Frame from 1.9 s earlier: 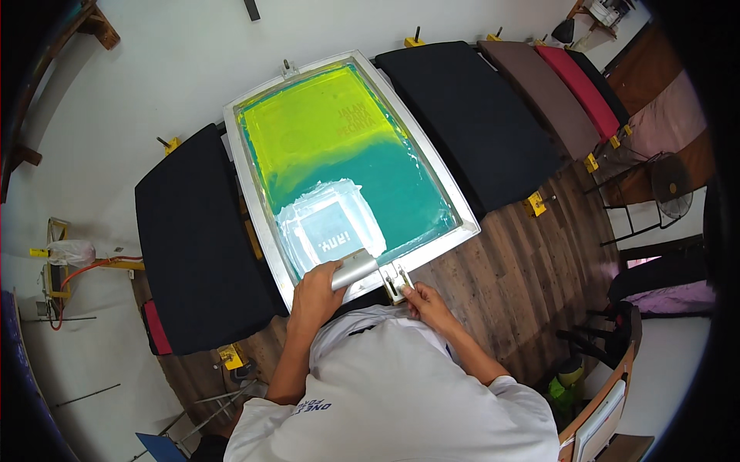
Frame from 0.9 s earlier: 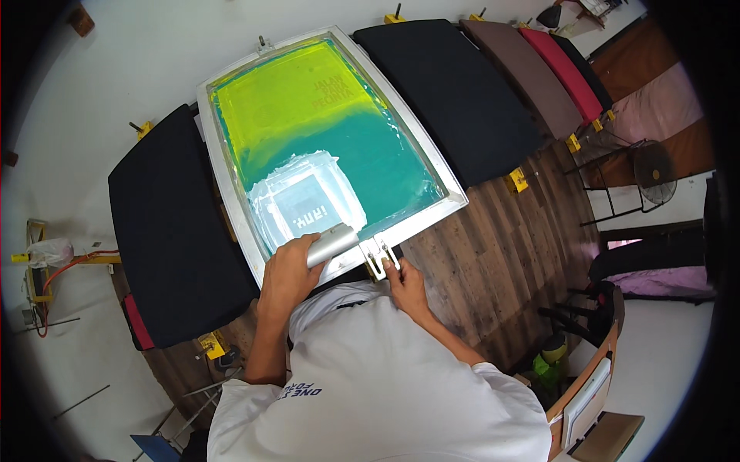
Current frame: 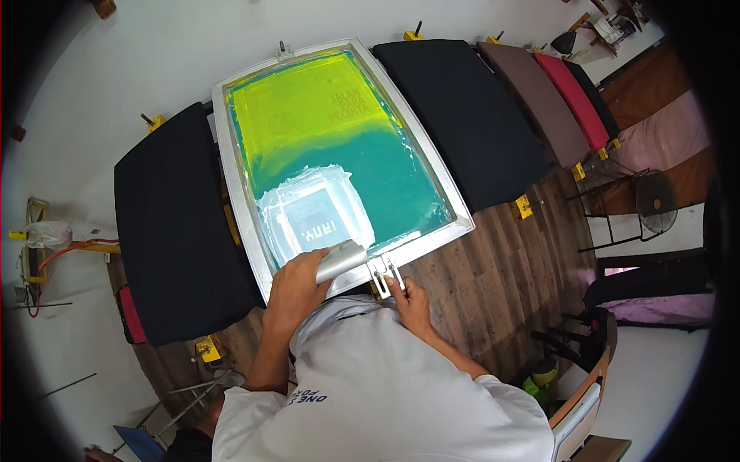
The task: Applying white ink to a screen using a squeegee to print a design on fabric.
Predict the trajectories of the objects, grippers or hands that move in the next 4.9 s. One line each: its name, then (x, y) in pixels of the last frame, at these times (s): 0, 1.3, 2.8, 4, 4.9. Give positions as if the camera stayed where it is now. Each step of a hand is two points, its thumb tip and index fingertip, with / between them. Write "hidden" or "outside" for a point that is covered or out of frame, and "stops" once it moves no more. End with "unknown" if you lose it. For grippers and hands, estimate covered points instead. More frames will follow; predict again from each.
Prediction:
right hand: (390, 279)/(402, 297) (386, 276)/(398, 296) (386, 274)/(398, 295) (362, 279)/(351, 246) (362, 272)/(344, 254)

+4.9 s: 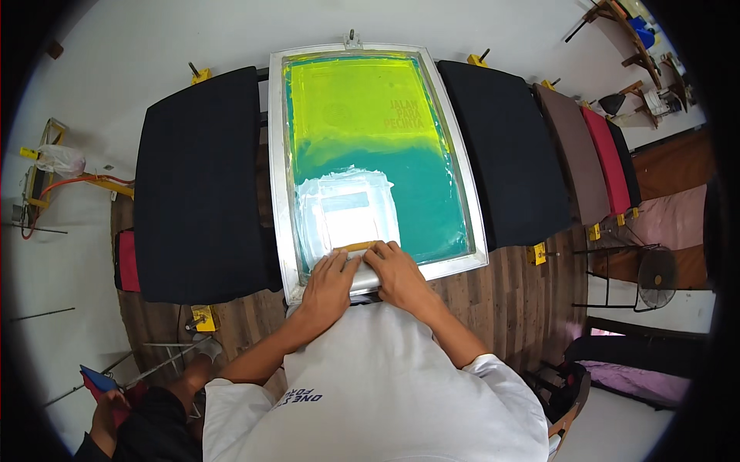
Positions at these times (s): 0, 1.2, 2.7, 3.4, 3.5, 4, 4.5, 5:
aluminum-handled squeegee: (362, 267) (357, 208) (346, 217) (348, 221) (349, 230) (348, 225) (353, 277) (350, 259)
left hand: (339, 279)/(355, 254) (338, 223)/(354, 209) (327, 226)/(341, 205) (327, 228)/(342, 208) (327, 244)/(344, 224) (329, 235)/(343, 217) (329, 292)/(347, 263) (326, 272)/(340, 248)
right hand: (381, 280)/(369, 258) (379, 221)/(368, 208) (367, 223)/(357, 208) (368, 226)/(356, 209) (369, 243)/(358, 225) (367, 232)/(357, 218) (377, 285)/(360, 265) (371, 275)/(353, 248)

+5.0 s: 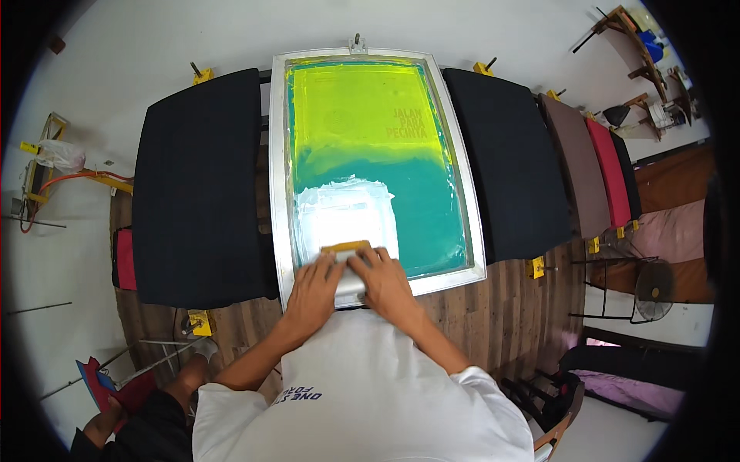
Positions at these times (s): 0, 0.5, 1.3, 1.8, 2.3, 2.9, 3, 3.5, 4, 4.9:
aluminum-handled squeegee: (348, 270) (347, 253) (340, 230) (345, 254) (348, 239) (350, 241) (347, 228) (354, 275) (347, 234) (354, 253)
left hand: (323, 282)/(339, 259) (321, 274)/(340, 244) (322, 239)/(336, 217) (325, 266)/(340, 243) (330, 251)/(347, 231) (329, 254)/(345, 233) (328, 240)/(343, 219) (332, 286)/(346, 261) (325, 247)/(341, 225) (327, 273)/(347, 245)
right hand: (369, 286)/(351, 259) (369, 271)/(352, 242) (363, 238)/(348, 221) (363, 266)/(354, 245) (372, 249)/(359, 234) (375, 251)/(359, 234) (371, 239)/(357, 221) (378, 279)/(362, 261) (369, 246)/(358, 225) (377, 273)/(363, 247)

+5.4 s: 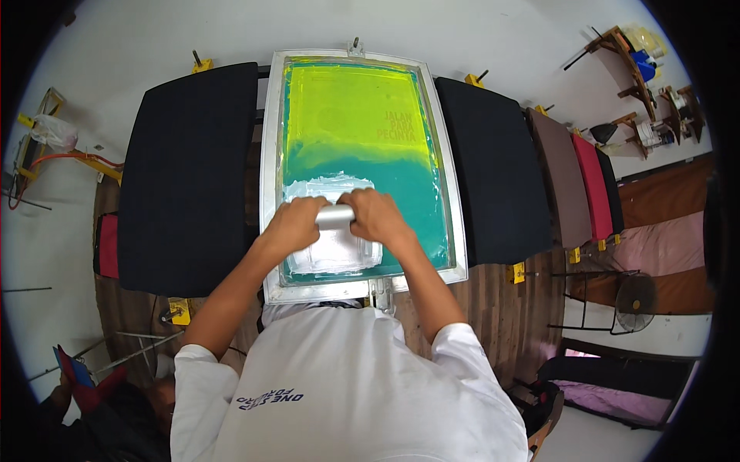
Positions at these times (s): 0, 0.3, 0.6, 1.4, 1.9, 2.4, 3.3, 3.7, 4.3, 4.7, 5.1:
aluminum-handled squeegee: (334, 214) (331, 214) (333, 230) (340, 273) (346, 277) (340, 275) (341, 272) (341, 276) (335, 230) (338, 263) (331, 245)
left hand: (312, 226)/(327, 212) (308, 224)/(327, 206) (309, 236)/(328, 217) (316, 281)/(333, 262) (318, 288)/(333, 264) (315, 288)/(332, 264) (314, 287)/(330, 263) (315, 287)/(331, 264) (317, 238)/(332, 222) (321, 266)/(332, 256) (312, 253)/(327, 235)
right hand: (358, 224)/(343, 210) (352, 222)/(342, 206) (349, 238)/(343, 219) (360, 288)/(350, 261) (388, 297)/(394, 276) (384, 306)/(387, 304) (382, 305)/(387, 301) (358, 293)/(358, 257) (355, 238)/(346, 223) (356, 269)/(347, 253) (349, 252)/(338, 232)

